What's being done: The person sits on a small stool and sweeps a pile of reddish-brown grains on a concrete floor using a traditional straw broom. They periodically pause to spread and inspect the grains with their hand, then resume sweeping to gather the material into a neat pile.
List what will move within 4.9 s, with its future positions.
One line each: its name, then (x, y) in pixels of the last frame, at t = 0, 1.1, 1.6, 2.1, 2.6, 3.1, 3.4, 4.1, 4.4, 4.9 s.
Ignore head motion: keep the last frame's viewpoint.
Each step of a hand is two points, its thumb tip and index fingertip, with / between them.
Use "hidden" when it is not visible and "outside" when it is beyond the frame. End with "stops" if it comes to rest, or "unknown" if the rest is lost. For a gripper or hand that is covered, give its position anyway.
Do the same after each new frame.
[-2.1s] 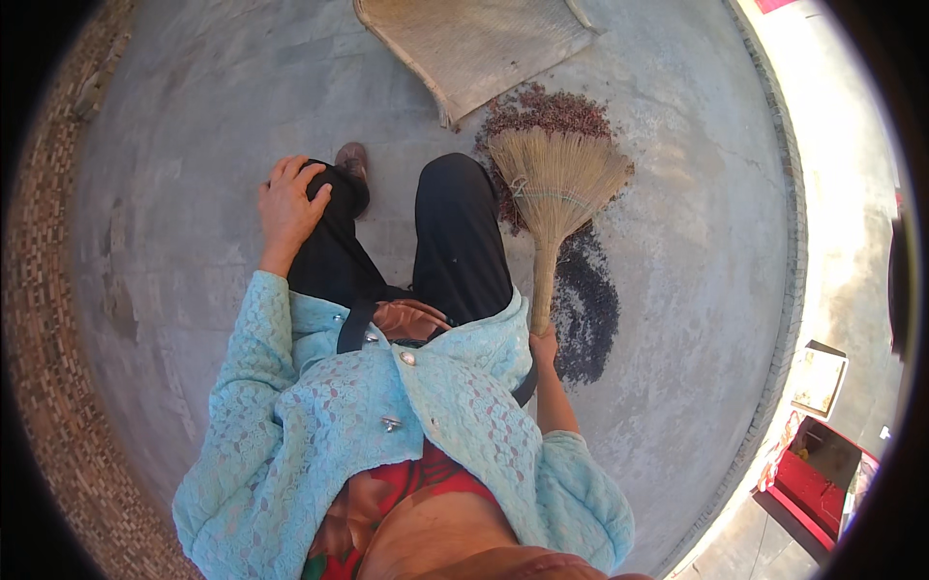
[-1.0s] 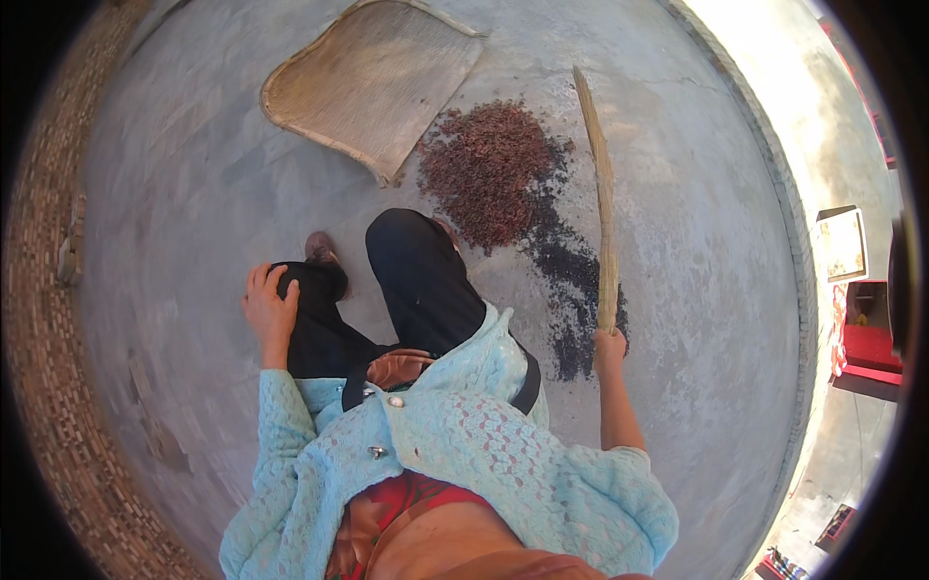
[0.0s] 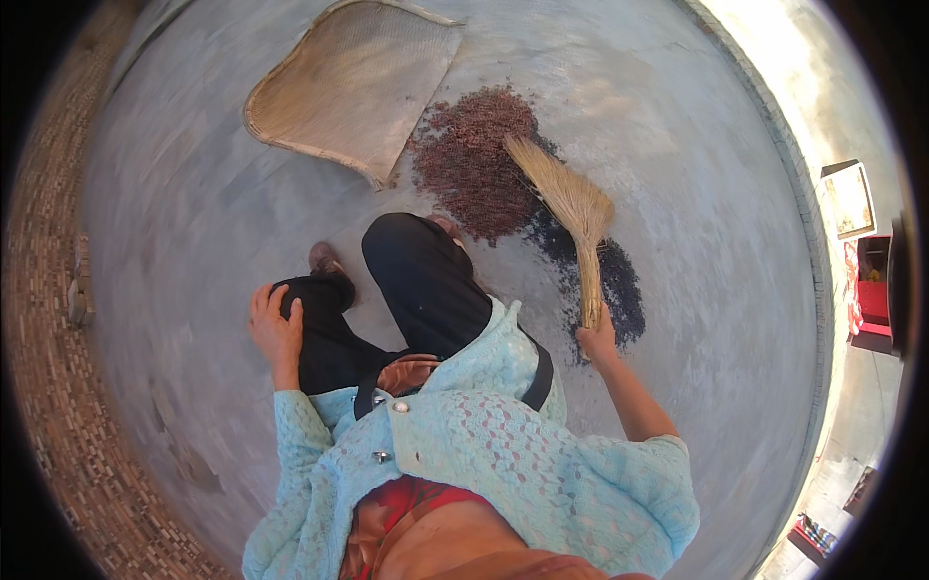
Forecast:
straw hand broom: (581, 217) (622, 209) (635, 163) (618, 153) (642, 126) (539, 99) (528, 137) (635, 117) (656, 117) (639, 101)
right hand: (578, 333)/(595, 304) (605, 334)/(633, 300) (611, 241)/(632, 218) (606, 267)/(631, 234) (618, 170)/(632, 158) (540, 174)/(556, 145) (557, 244)/(572, 200) (612, 190)/(629, 173) (634, 156)/(646, 152) (624, 138)/(633, 132)

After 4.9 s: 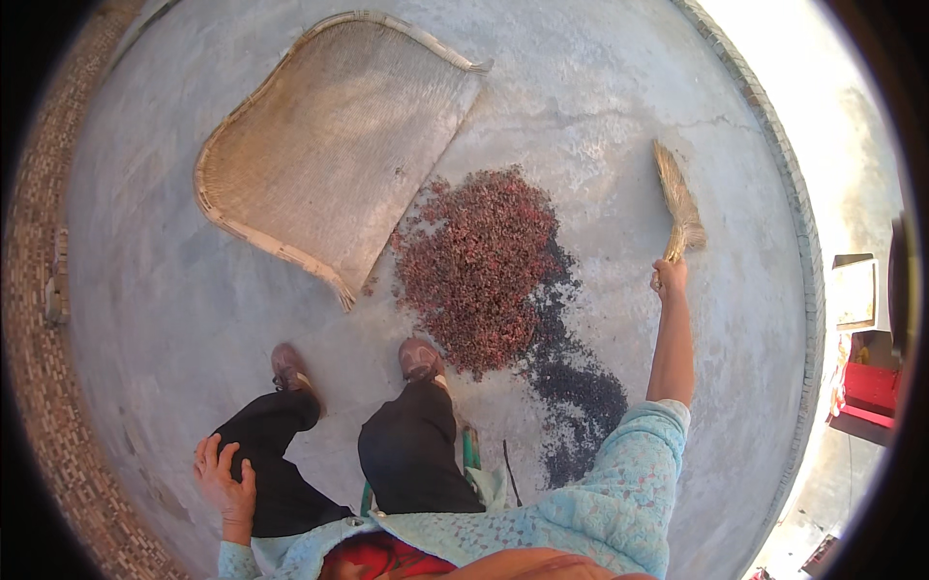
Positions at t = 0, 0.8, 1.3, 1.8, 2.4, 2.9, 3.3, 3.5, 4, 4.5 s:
straw hand broom: (682, 217) (707, 230) (698, 211) (653, 209) (618, 311) (671, 216) (659, 188) (660, 183) (588, 252) (658, 241)
left hand: (244, 466)/(233, 449) (244, 461)/(234, 445) (227, 464)/(218, 449) (240, 461)/(231, 444) (247, 448)/(237, 435) stops
right hand: (652, 263)/(664, 255) (662, 308)/(687, 293) (686, 229)/(692, 233) (632, 289)/(645, 267) (603, 446)/(632, 415) (639, 305)/(663, 288) (641, 223)/(650, 222) (634, 217)/(644, 214) (582, 380)/(608, 349) (622, 315)/(640, 298)

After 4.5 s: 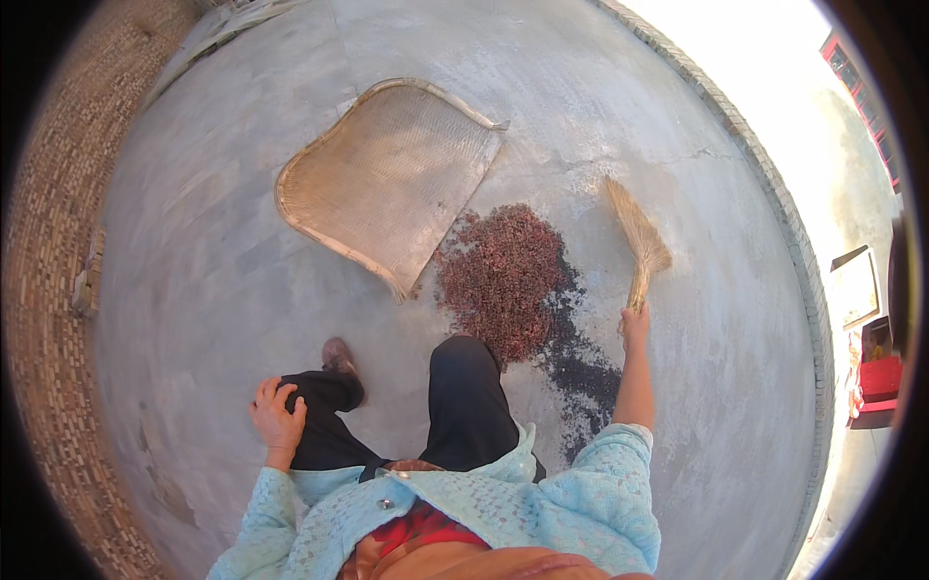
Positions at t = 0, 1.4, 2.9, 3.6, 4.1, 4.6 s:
straw hand broom: (644, 246) (588, 250) (570, 284) (586, 268) (596, 270) (531, 279)
left hand: (299, 402)/(293, 390) (310, 395)/(302, 382) (312, 394)/(303, 382) (305, 405)/(296, 392) (292, 426)/(286, 415) (289, 431)/(284, 420)
right hand: (622, 310)/(636, 296) (591, 342)/(606, 315) (582, 438)/(586, 422) (575, 390)/(583, 384) (562, 352)/(572, 345) (520, 352)/(538, 343)

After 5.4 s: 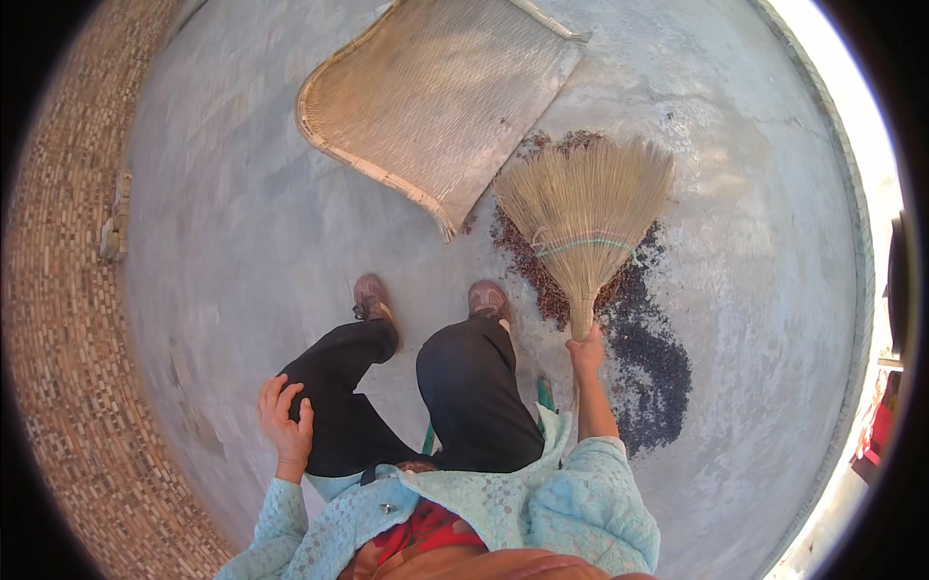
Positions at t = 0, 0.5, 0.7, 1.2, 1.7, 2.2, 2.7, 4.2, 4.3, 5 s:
straw hand broom: (584, 254) (584, 265) (590, 255) (589, 244) (578, 216) (581, 251) (578, 270) (578, 279) (577, 276) (578, 310)
right hand: (570, 341)/(587, 328) (575, 348)/(591, 336) (580, 351)/(597, 334) (573, 335)/(593, 319) (576, 308)/(593, 296) (579, 336)/(596, 322) (580, 362)/(599, 348) (574, 363)/(592, 350) (574, 361)/(592, 348) (583, 393)/(600, 378)

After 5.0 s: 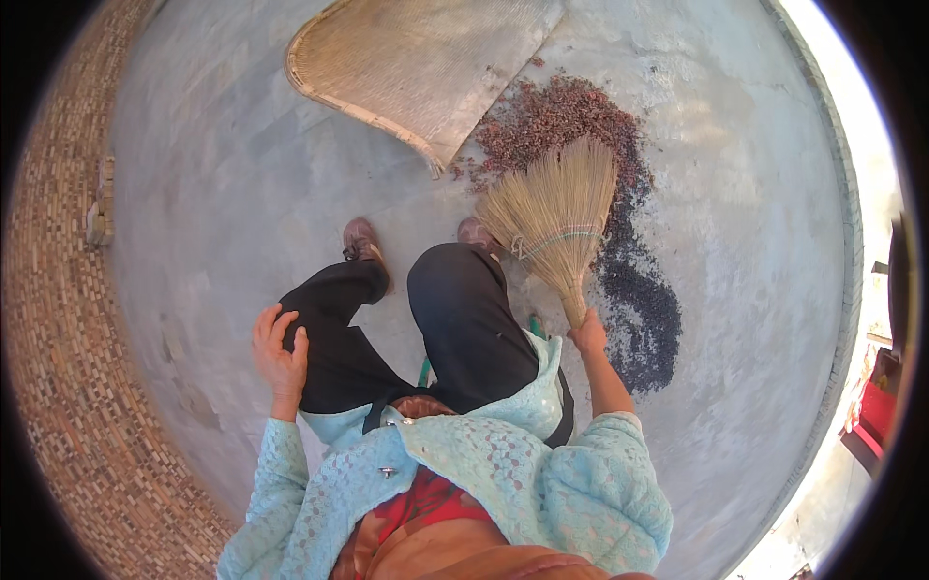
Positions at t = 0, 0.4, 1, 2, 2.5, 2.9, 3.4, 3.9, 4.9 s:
straw hand broom: (560, 246) (579, 268) (592, 278) (567, 209) (551, 198) (563, 203) (557, 207) (567, 223) (612, 272)
right hand: (571, 328)/(587, 314) (588, 356)/(603, 337) (598, 371)/(613, 356) (569, 308)/(585, 290) (562, 285)/(576, 266) (572, 290)/(588, 272) (565, 302)/(584, 285) (568, 322)/(588, 307) (601, 372)/(617, 356)

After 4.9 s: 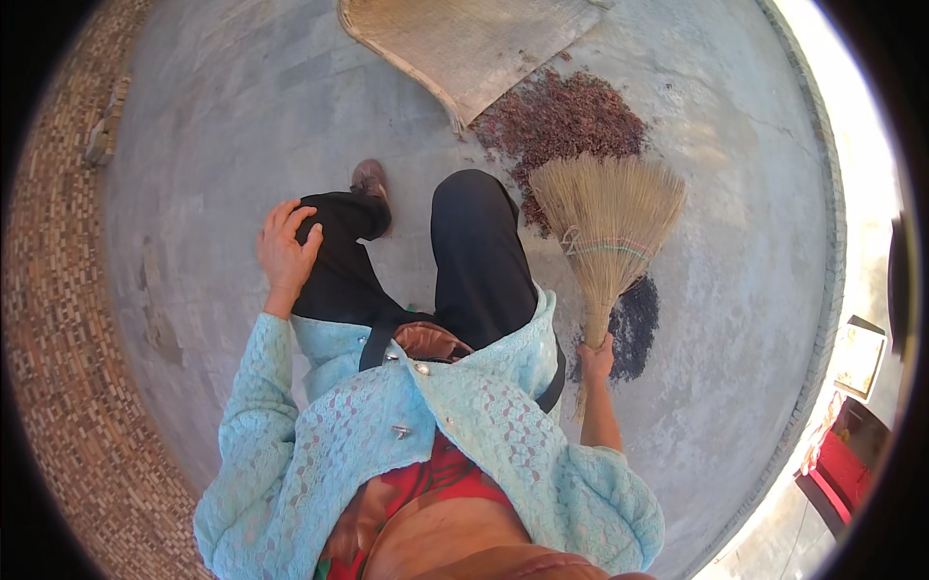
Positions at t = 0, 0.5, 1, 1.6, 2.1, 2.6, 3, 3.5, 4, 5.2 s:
straw hand broom: (605, 258) (651, 300) (646, 212) (304, 116) (223, 241) (303, 213) stops
pile of reddish-brown grains: (563, 128) (563, 128) (563, 128) (563, 128) (563, 128) (563, 128) (563, 128) outside (543, 37) (516, 22)
left hand: (317, 226)/(311, 211) (314, 224)/(308, 209) (344, 223)/(330, 202) (322, 136)/(317, 131) (230, 245)/(235, 243) (283, 319)/(278, 320) (277, 181)/(271, 162) (407, 199)/(411, 175) (402, 207)/(408, 181) (400, 215)/(406, 184)
right hand: (583, 347)/(600, 335) (594, 348)/(604, 346) (595, 303)/(610, 295) (493, 217)/(518, 152) (589, 258)/(591, 246) (576, 245)/(585, 243) (547, 234)/(592, 232) (540, 179)/(582, 172) (534, 190)/(526, 169) (545, 200)/(550, 175)

